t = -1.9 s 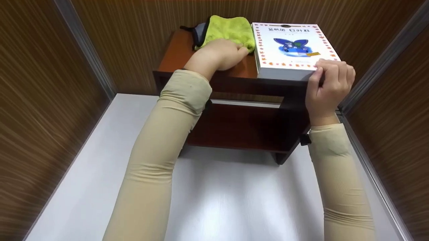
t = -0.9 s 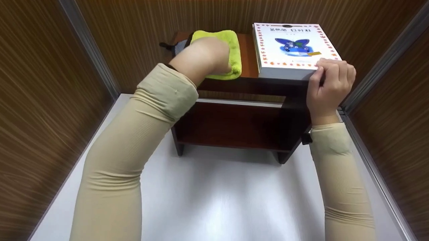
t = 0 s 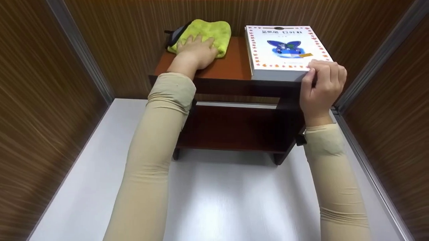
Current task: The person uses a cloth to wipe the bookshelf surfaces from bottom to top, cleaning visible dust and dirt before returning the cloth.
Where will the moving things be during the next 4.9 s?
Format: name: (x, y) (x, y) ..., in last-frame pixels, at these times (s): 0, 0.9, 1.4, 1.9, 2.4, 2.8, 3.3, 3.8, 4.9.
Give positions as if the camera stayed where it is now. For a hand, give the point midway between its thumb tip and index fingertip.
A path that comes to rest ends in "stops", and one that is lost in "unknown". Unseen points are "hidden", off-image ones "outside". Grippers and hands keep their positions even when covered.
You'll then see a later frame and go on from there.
yellow-green and gray cleaning cloth: (202, 37) (190, 43) (184, 54) (182, 52) (181, 41) (179, 37) (178, 37) (175, 45) (187, 51)
left hand: (219, 41) (205, 49) (198, 64) (197, 59) (196, 44) (195, 37) (195, 40) (188, 50) (205, 58)

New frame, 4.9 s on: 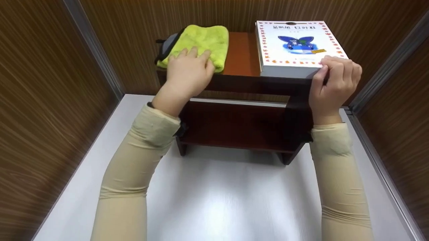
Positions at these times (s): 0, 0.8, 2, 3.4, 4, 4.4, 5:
yellow-green and gray cleaning cloth: (196, 47) hidden (215, 48) (230, 48) (228, 49) (228, 49) (230, 39)

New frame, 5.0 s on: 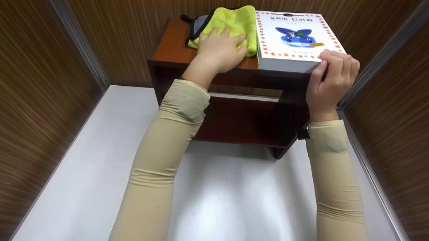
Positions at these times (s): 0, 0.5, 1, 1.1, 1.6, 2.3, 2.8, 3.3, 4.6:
yellow-green and gray cleaning cloth: (226, 29) (227, 28) (223, 23) (222, 23) (218, 23) (227, 27) (225, 50) (206, 29) (202, 36)
left hand: (251, 38) (241, 46) (244, 35) (242, 33) (241, 34) (242, 44) (245, 49) (228, 33) (225, 39)

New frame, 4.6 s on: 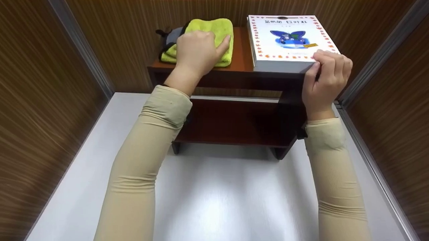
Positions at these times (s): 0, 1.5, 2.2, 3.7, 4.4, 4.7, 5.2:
yellow-green and gray cleaning cloth: (199, 42) (185, 43) (174, 31) (155, 79) (172, 159) (175, 159) (158, 108)
left hand: (221, 44) (211, 44) (209, 38) (163, 79) (174, 146) (177, 149) (157, 98)

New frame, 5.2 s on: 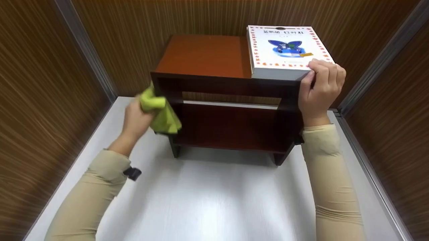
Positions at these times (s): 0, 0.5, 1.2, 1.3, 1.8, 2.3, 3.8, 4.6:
yellow-green and gray cleaning cloth: (160, 112) (160, 78) (159, 70) (164, 71) (225, 78) (173, 83) (287, 96) (239, 96)
left hand: (160, 102) (163, 72) (151, 79) (147, 75) (166, 76) (162, 72) stops
right hand: (314, 67) (289, 82) (155, 80) (163, 78) (222, 80) (182, 85) (299, 96) (253, 95)

